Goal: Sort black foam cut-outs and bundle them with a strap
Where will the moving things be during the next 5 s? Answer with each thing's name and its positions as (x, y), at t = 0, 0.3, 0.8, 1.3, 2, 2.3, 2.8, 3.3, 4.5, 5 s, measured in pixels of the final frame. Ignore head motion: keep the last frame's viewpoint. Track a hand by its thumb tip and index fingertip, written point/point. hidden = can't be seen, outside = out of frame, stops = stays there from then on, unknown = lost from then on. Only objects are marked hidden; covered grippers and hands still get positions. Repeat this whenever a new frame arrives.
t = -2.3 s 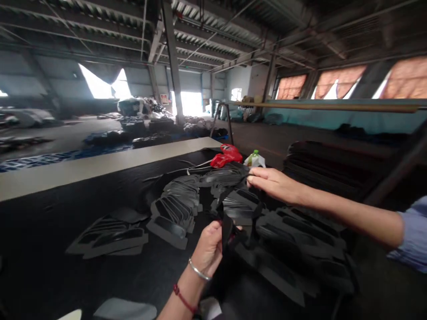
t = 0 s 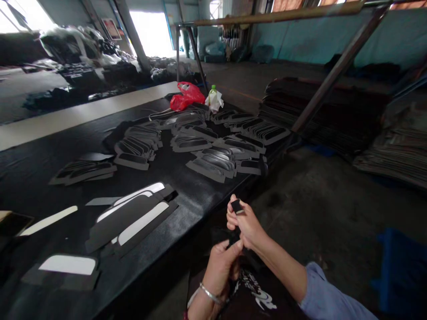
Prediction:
long black strap: (235, 233) (228, 238) (204, 226) (191, 262) (183, 260) (186, 267) (191, 301) (206, 258) (159, 229) (173, 204)
left hand: (244, 241)/(241, 253) (240, 245)/(235, 255) (202, 237)/(210, 240) (185, 267)/(194, 281) (170, 263)/(178, 279) (164, 259)/(174, 273) (173, 313)/outside (161, 292)/(152, 319) outside (150, 268)/(158, 271)
right hand: (231, 194)/(231, 211) (225, 190)/(226, 204) (217, 199)/(217, 206) (194, 257)/(219, 269) (177, 256)/(193, 292) (184, 295)/(190, 277) (196, 314)/(206, 317) (252, 228)/(248, 218) (184, 149)/(188, 149) unknown

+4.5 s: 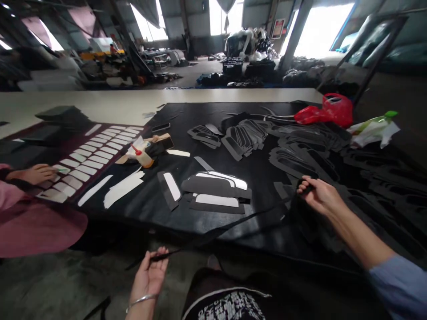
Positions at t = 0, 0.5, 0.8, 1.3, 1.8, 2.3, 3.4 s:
long black strap: (230, 227) (245, 212) (254, 215) (254, 207) hidden hidden hidden
black foam cut-out: hidden hidden hidden hidden hidden (203, 193) (192, 191)
left hand: (153, 256)/(155, 254) (201, 238)/(202, 245) (209, 234)/(207, 247) (215, 206)/(209, 214) (215, 204)/(209, 214) (206, 212)/(211, 211) (183, 196)/(186, 196)

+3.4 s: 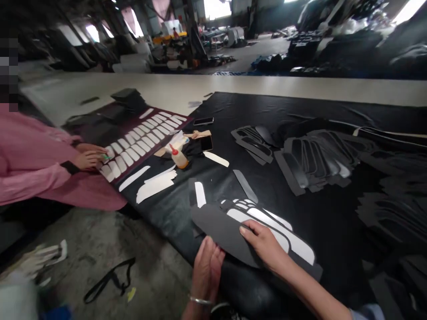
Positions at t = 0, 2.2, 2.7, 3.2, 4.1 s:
white rounded strip: (216, 159) (216, 159) (213, 157) (234, 152) (160, 210)
black foam cut-out: (223, 233) hidden hidden (174, 209) (163, 211)
right hand: (239, 226)/(236, 231) (244, 183)/(244, 186) (219, 164)/(224, 160) (239, 158)/(245, 155) (174, 215)/(177, 211)

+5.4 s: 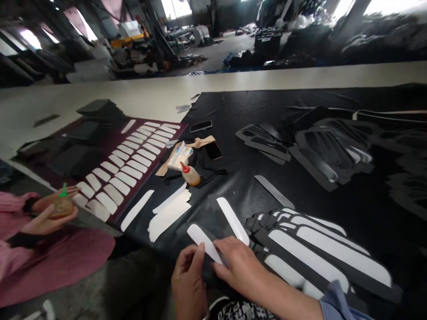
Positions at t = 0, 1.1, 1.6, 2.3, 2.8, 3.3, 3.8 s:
white rounded strip: (205, 244) (193, 237) (195, 236) (197, 236) (207, 245) stops
left hand: (202, 245)/(201, 251) (193, 249)/(192, 237) (196, 246)/(194, 233) (205, 249)/(194, 233) (208, 249)/(195, 232) (207, 249)/(195, 232) (211, 252)/(194, 232)
right hand: (216, 264)/(215, 254) (209, 248)/(209, 243) (209, 248)/(209, 245) (212, 254)/(211, 243) (238, 262)/(239, 265) (232, 258)/(233, 263) (232, 260)/(232, 263)

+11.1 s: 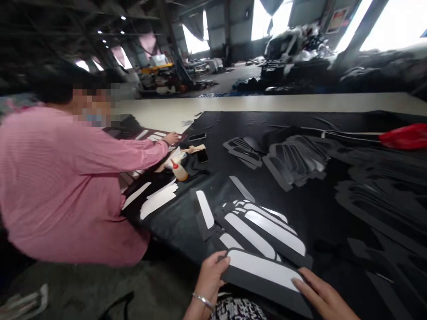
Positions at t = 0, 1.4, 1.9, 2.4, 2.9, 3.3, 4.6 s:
white rounded strip: (264, 268) (261, 214) (262, 225) (261, 229) (270, 206) (268, 209) (268, 209)
black foam cut-out: (260, 283) (261, 189) (268, 213) (276, 236) (284, 211) (286, 220) (286, 220)
pile of black foam cut-outs with white strips: (257, 231) (257, 231) (257, 231) (256, 234) (272, 205) stops
left hand: (231, 255)/(230, 253) (260, 221)/(258, 203) (227, 259)/(223, 258) (241, 262)/(234, 258) (248, 222)/(244, 218) (250, 250)/(246, 236) unknown

